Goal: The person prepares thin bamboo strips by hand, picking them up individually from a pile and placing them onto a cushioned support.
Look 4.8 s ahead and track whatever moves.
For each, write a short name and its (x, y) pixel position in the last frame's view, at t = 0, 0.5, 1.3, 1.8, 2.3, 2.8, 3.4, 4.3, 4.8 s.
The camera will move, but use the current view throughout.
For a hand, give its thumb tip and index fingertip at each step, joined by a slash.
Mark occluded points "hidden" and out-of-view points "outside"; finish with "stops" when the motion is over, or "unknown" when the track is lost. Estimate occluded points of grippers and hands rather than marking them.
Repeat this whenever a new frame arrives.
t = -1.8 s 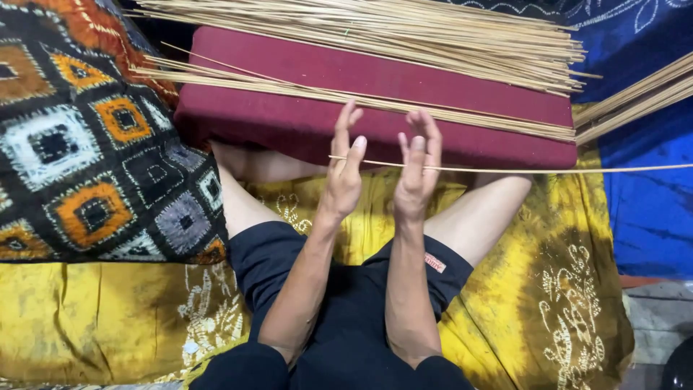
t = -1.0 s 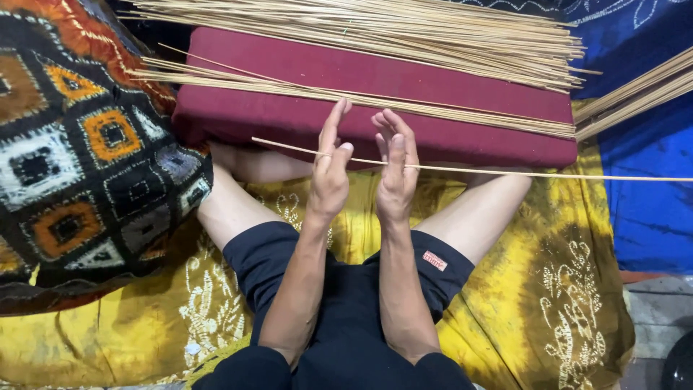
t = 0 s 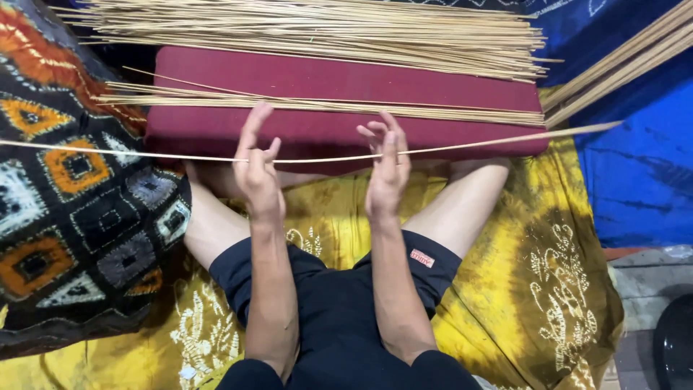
thin bamboo strip: (309, 161) (241, 157) (171, 135) (155, 128) (249, 157) (300, 156) (384, 159) (453, 157) (350, 129)
left hand: (271, 154)/(267, 104) (292, 146)/(296, 107) (304, 133)/(318, 104) (281, 134)/(288, 101) (339, 144)/(352, 122) (344, 145)/(347, 116) (336, 144)/(350, 120) (295, 143)/(307, 145) (285, 124)/(299, 123)
right hand: (394, 135)/(387, 110) (392, 137)/(386, 110) (392, 142)/(387, 115) (375, 154)/(377, 136) (384, 145)/(373, 138) (401, 146)/(379, 141) (386, 143)/(370, 149) (413, 139)/(390, 144) (390, 122)/(376, 123)

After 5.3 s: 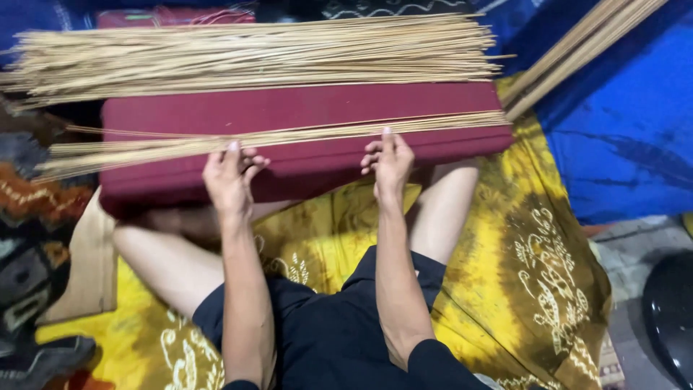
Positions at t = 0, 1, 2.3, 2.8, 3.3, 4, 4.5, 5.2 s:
thin bamboo strip: hidden hidden hidden (300, 64) (420, 54) (420, 77) (380, 112) (427, 176)
left hand: (234, 145)/(236, 145) (238, 139)/(252, 147) (285, 59)/(282, 51) (252, 60)/(244, 53) (283, 63)/(278, 57) (246, 77)/(230, 67) (173, 132)/(164, 120) (243, 183)/(261, 172)
right hand: (388, 130)/(375, 136) (379, 126)/(368, 135) (358, 59)/(355, 55) (382, 59)/(380, 55) (335, 61)/(337, 50) (387, 71)/(395, 64) (424, 107)/(472, 108) (330, 163)/(379, 138)

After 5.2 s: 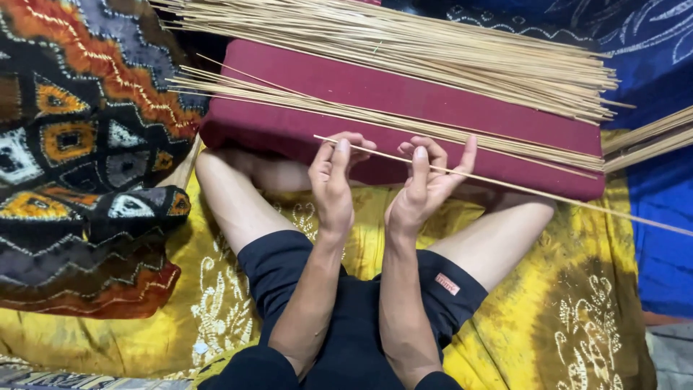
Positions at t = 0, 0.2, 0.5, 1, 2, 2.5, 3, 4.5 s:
thin bamboo strip: (520, 188) (518, 180) (522, 170) (520, 177) (479, 173) (430, 166) (376, 160) (282, 134)
left hand: (343, 140)/(360, 137) (358, 145)/(369, 141) (368, 150)/(360, 118) (340, 145)/(328, 110) (358, 157)/(309, 110) (358, 153)/(321, 113) (331, 142)/(306, 117) (361, 143)/(337, 123)
right hand: (421, 149)/(476, 141) (415, 148)/(462, 130) (394, 149)/(434, 123) (416, 151)/(439, 123) (419, 153)/(416, 125) (426, 151)/(426, 125) (452, 156)/(456, 133) (454, 159)/(441, 130)

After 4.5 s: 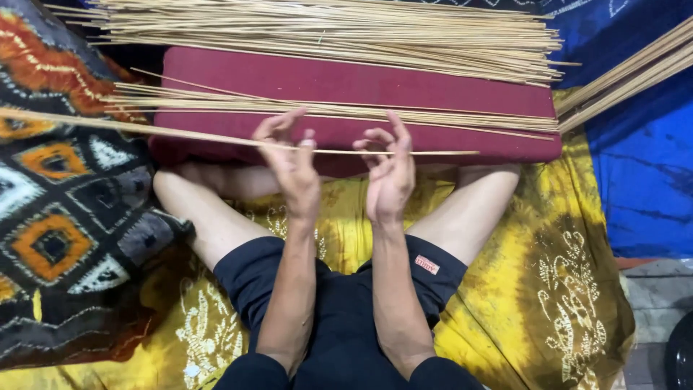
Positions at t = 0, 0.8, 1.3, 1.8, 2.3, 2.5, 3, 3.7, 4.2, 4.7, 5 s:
thin bamboo strip: (227, 140) (194, 137) (202, 145) (236, 133) (281, 132) (285, 135) (348, 150) (389, 155) (462, 161) (482, 149) (478, 156)
left hand: (312, 138)/(283, 121) (310, 135)/(285, 122) (319, 138)/(326, 127) (321, 133)/(329, 107) (344, 134)/(358, 114) (352, 138)/(361, 114) (350, 143)/(362, 117) (316, 140)/(313, 102) (313, 144)/(316, 111) (316, 148)/(321, 111) (316, 145)/(313, 109)
right hand: (409, 140)/(393, 112) (403, 142)/(378, 117) (425, 147)/(390, 136) (440, 148)/(432, 130) (411, 142)/(419, 128) (396, 145)/(410, 130) (387, 146)/(409, 129) (394, 145)/(410, 108) (379, 147)/(397, 110) (364, 148)/(389, 109) (369, 144)/(387, 109)

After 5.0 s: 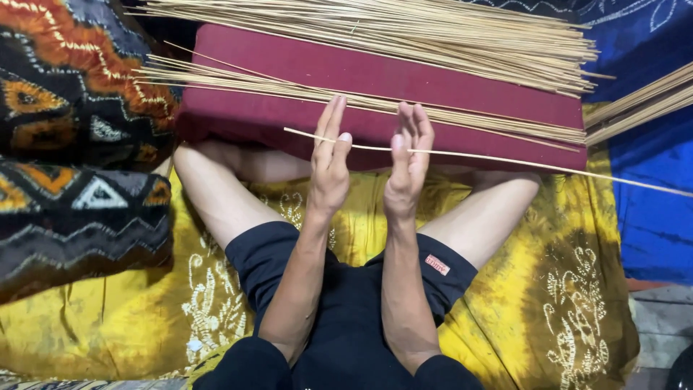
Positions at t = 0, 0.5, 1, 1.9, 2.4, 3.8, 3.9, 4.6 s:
thin bamboo strip: (509, 160) (501, 162) (494, 156) (375, 147) (330, 131) (354, 101) (354, 102) hidden
left hand: (345, 135)/(346, 98) (359, 130)/(353, 95) (328, 131)/(321, 91) (338, 128)/(356, 107) (337, 127)/(360, 116) (340, 97)/(342, 108) (340, 98)/(343, 109) (458, 121)/(466, 111)
right hand: (399, 138)/(420, 105) (398, 135)/(420, 104) (399, 140)/(421, 108) (421, 138)/(413, 113) (433, 139)/(424, 124) (452, 122)/(442, 129) (453, 122)/(443, 128) (502, 151)/(513, 143)

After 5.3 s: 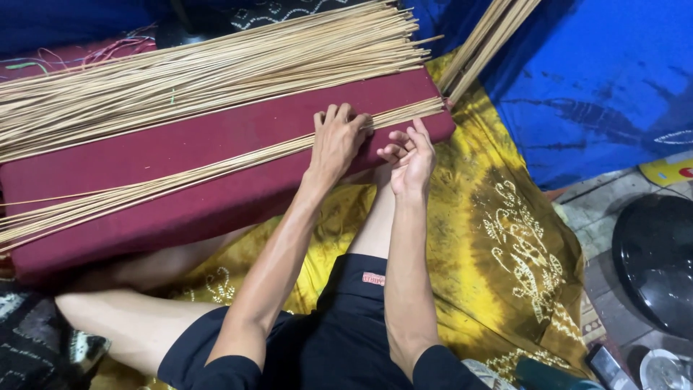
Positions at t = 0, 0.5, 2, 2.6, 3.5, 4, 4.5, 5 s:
thin bamboo strip: hidden hidden (236, 62) (234, 138) (347, 190) (349, 192) (351, 196) (344, 190)
left hand: (364, 134)/(367, 122) (245, 99)/(243, 88) (188, 86)/(189, 83) (22, 188)/outside (196, 226)/(177, 201) (194, 225)/(143, 211) (207, 229)/(203, 200) (193, 234)/(148, 206)
right hand: (411, 131)/(415, 119) (312, 86)/(309, 69) (265, 58)/(259, 53) (350, 99)/(349, 91) (246, 200)/(282, 154) (237, 206)/(249, 160) (238, 208)/(244, 165) (229, 218)/(227, 175)

